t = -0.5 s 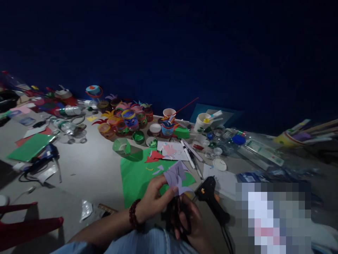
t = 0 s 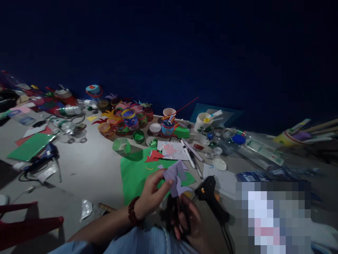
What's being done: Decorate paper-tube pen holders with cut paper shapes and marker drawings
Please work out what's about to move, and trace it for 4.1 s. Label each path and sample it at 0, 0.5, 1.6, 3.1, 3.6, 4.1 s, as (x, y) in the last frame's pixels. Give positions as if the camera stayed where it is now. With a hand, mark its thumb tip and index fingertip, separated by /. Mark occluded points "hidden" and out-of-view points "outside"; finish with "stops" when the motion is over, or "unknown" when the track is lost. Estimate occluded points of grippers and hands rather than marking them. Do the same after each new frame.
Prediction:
lilac paper cutout: (176, 178) (175, 178) (172, 181) (170, 185) stops
left hand: (171, 179)/(174, 182) (171, 180)/(172, 183) (168, 176)/(168, 183) stops
right hand: (181, 212)/(175, 200) (178, 213)/(174, 208) (178, 215)/(174, 207) (179, 213)/(174, 211) (182, 210)/(175, 210) unknown

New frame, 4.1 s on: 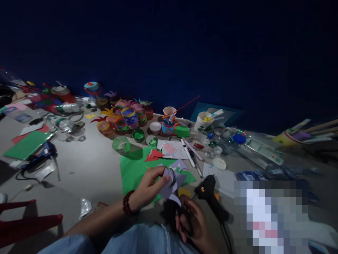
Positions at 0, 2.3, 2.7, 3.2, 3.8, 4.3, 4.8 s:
lilac paper cutout: (171, 185) (166, 189) (165, 189) (163, 190) (162, 190) (160, 188) (154, 181)
black-handled scissors: hidden (179, 207) (179, 206) (178, 205) (178, 204) (178, 200) (173, 186)
left hand: (171, 175)/(168, 185) (170, 175)/(161, 186) (170, 175)/(160, 185) (171, 178)/(157, 185) (170, 179)/(158, 186) (170, 177)/(162, 188) (159, 172)/(155, 181)

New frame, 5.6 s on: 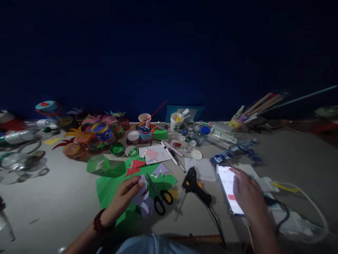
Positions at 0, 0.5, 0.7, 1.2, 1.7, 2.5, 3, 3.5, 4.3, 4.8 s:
lilac paper cutout: (143, 193) (141, 193) (142, 193) (145, 204) (144, 196) (139, 177) (135, 174) stops
black-handled scissors: (158, 195) (158, 195) (158, 195) (158, 195) (158, 195) (157, 196) (157, 194) (161, 197) (156, 204) (157, 203)
left hand: (144, 182)/(142, 193) (142, 182)/(141, 191) (145, 182)/(142, 193) (149, 194)/(142, 200) (148, 195)/(143, 200) (142, 181)/(141, 185) (138, 179)/(138, 187) (137, 181)/(137, 183) (139, 181)/(141, 183) (140, 180)/(141, 184)

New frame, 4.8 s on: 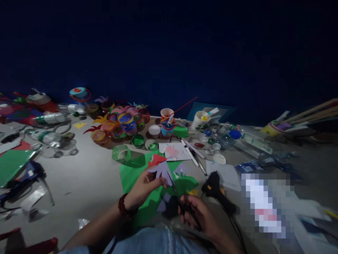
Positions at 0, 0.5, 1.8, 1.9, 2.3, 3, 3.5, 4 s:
right hand: (183, 202)/(180, 210) (181, 209)/(183, 211) (181, 203)/(184, 211) (182, 202)/(184, 211) (181, 199)/(184, 210) (182, 203)/(184, 210) (181, 207)/(182, 208) (182, 202)/(181, 208)

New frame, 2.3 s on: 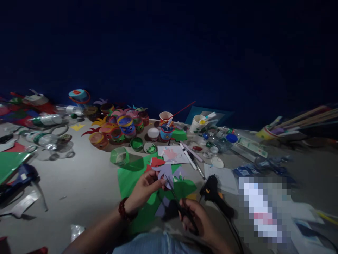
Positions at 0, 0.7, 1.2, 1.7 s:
right hand: (180, 203)/(183, 214) (180, 207)/(182, 214) (180, 211)/(180, 212) (181, 206)/(180, 212)

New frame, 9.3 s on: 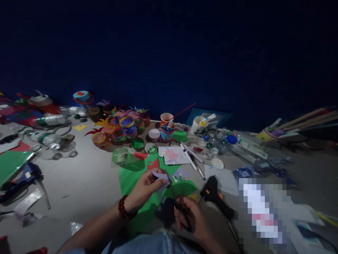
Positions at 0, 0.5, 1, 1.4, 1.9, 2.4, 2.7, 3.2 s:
lilac paper cutout: (161, 178) (161, 178) (160, 179) (158, 176) (158, 174) (165, 183) (180, 177) (186, 176)
black-handled scissors: (176, 202) (177, 201) (179, 199) (180, 188) (175, 186) (174, 191) stops
translucent green tube holder: (121, 156) (121, 156) (121, 156) (121, 156) (121, 156) (121, 156) (119, 156) (148, 180)
left hand: (167, 179)/(163, 180) (167, 178)/(162, 180) (167, 178)/(163, 178) (165, 180)/(161, 180) (161, 178)/(159, 177) (161, 188)/(161, 186) (122, 165)/(121, 145) (143, 190)/(147, 162)
right hand: (175, 207)/(178, 212) (173, 208)/(178, 212) (178, 202)/(178, 207) (179, 193)/(186, 190) (179, 194)/(178, 190) (169, 183)/(174, 185) (178, 176)/(180, 176) (181, 176)/(182, 176)

